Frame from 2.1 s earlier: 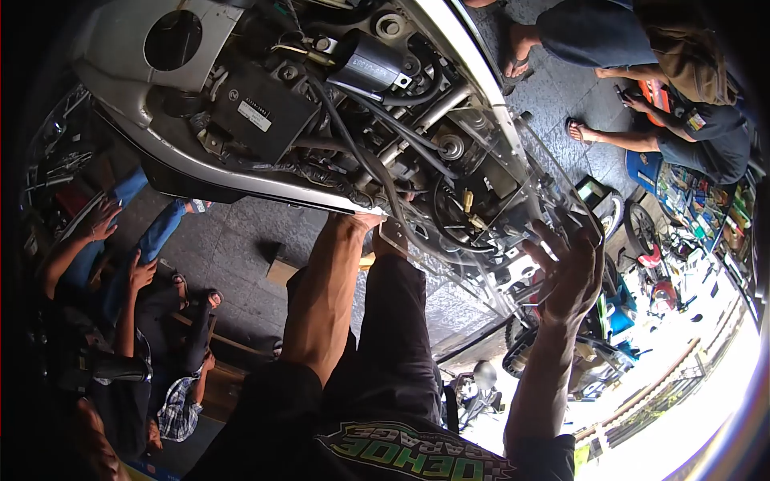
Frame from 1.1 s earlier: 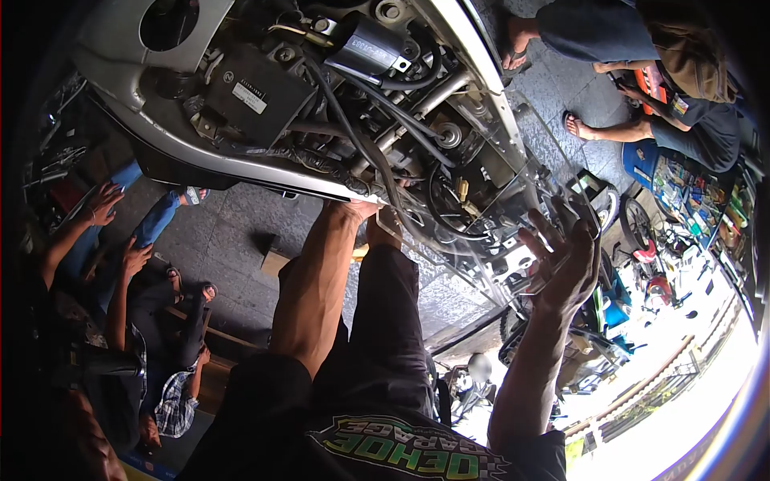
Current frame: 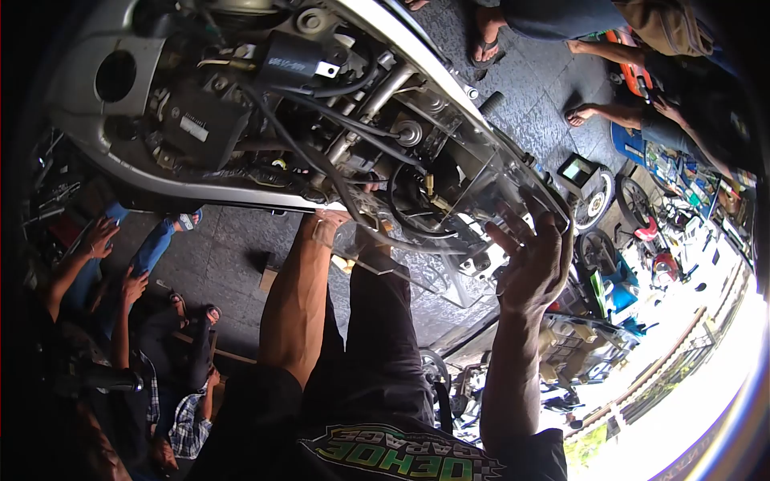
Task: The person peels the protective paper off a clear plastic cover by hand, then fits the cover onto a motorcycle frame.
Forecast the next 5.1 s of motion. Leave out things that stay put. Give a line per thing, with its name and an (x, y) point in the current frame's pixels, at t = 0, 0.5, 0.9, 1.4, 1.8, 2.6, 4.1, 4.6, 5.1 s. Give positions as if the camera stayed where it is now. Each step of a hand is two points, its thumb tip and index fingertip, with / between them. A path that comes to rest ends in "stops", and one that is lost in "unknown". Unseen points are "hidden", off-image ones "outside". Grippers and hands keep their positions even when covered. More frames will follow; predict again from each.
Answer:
clear plastic cover: (463, 210) (451, 208) (456, 207) (450, 222) (446, 212) (433, 196) (439, 191) (445, 212) (442, 217)
left hand: (326, 157)/(366, 164) (329, 160)/(365, 161) (333, 158)/(365, 156) (330, 154)/(364, 148) (327, 173)/(351, 169) (287, 276)/(303, 258) (334, 233)/(320, 184) (341, 228)/(333, 202) (348, 227)/(340, 207)
right hand: (556, 215)/(545, 187) (555, 219)/(544, 191) (553, 217)/(546, 190) (557, 210)/(545, 186) (556, 211)/(546, 186) (397, 259)/(382, 232) (366, 243)/(360, 217) (488, 299)/(475, 277) (457, 270)/(450, 234)

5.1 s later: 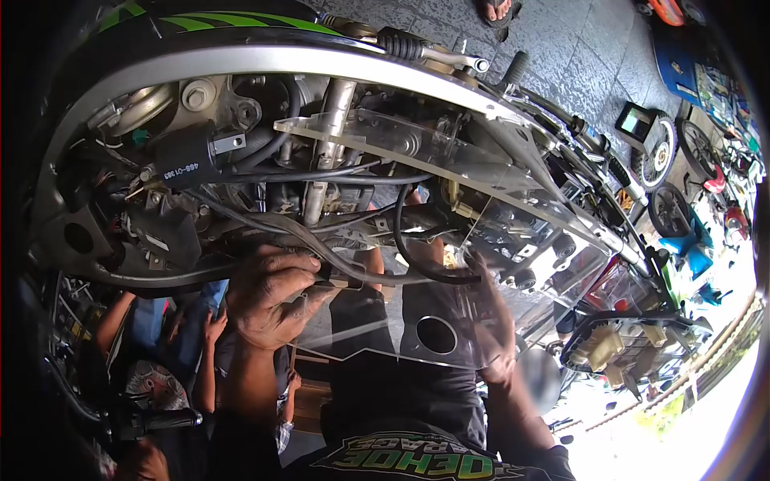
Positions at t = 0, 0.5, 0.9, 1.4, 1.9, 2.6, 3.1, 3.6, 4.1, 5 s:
clear plastic cover: (451, 253) (436, 248) (427, 243) (431, 237) (427, 234) (440, 244) (451, 249) (472, 242) (474, 234) (481, 219)
left hand: (335, 289)/(311, 279) (343, 303)/(326, 278) (349, 298)/(311, 248) (351, 293)/(319, 248) (341, 273)/(331, 243) (330, 260)/(323, 237) (333, 261)/(319, 245) (451, 267)/(434, 232) (459, 257)/(459, 229) (471, 256)/(462, 228)
right hand: (476, 315)/(477, 257) (432, 303)/(481, 234) (494, 297)/(472, 260) (538, 288)/(493, 236) (535, 285)/(484, 248) (546, 267)/(479, 227) (496, 301)/(485, 242) (473, 313)/(471, 275) (475, 308)/(468, 282) (454, 305)/(476, 251)

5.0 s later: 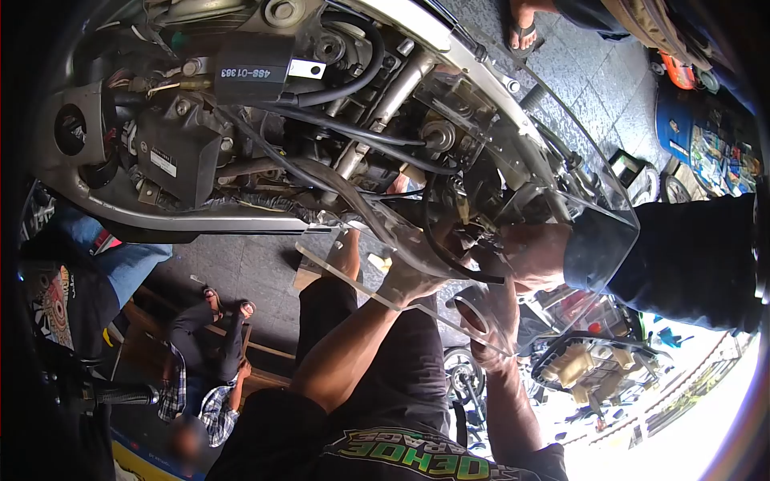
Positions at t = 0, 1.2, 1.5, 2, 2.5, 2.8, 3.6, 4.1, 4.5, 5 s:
left hand: (472, 258)/(468, 230) (463, 265)/(468, 238) (457, 264)/(468, 242) (463, 259)/(457, 239) (472, 261)/(465, 219) (478, 263)/(468, 217) (457, 276)/(441, 236) (463, 259)/(455, 237) (453, 272)/(453, 256) (458, 268)/(455, 257)
right hand: (464, 299)/(488, 251) (477, 331)/(482, 247) (462, 305)/(477, 249) (464, 283)/(473, 254) (449, 294)/(476, 242) (457, 283)/(481, 244) (457, 299)/(488, 255) (459, 301)/(491, 254) (458, 297)/(480, 267) (502, 354)/(483, 256)

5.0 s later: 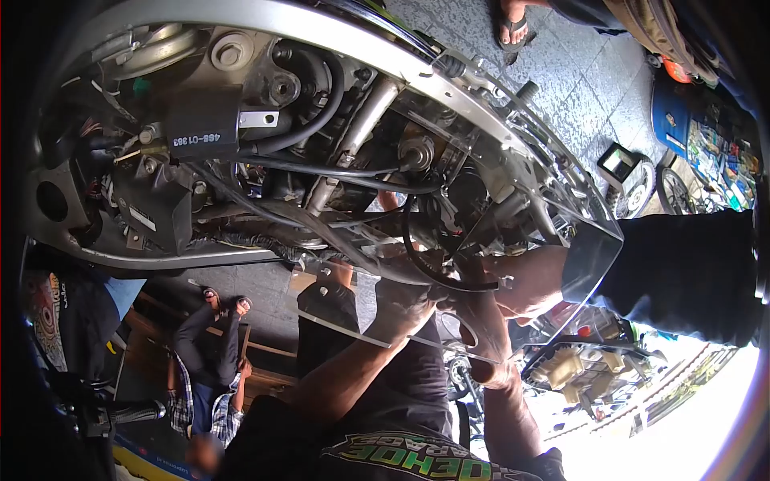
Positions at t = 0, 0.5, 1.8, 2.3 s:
clear plastic cover: (481, 231) (478, 233) (470, 241) (464, 243)
left hand: (440, 282)/(438, 269) (441, 276)/(433, 256) (438, 271)/(439, 259) (441, 263)/(435, 256)
right hand: (475, 377)/(464, 272) (497, 343)/(487, 269) (483, 309)/(497, 259) (476, 305)/(501, 255)

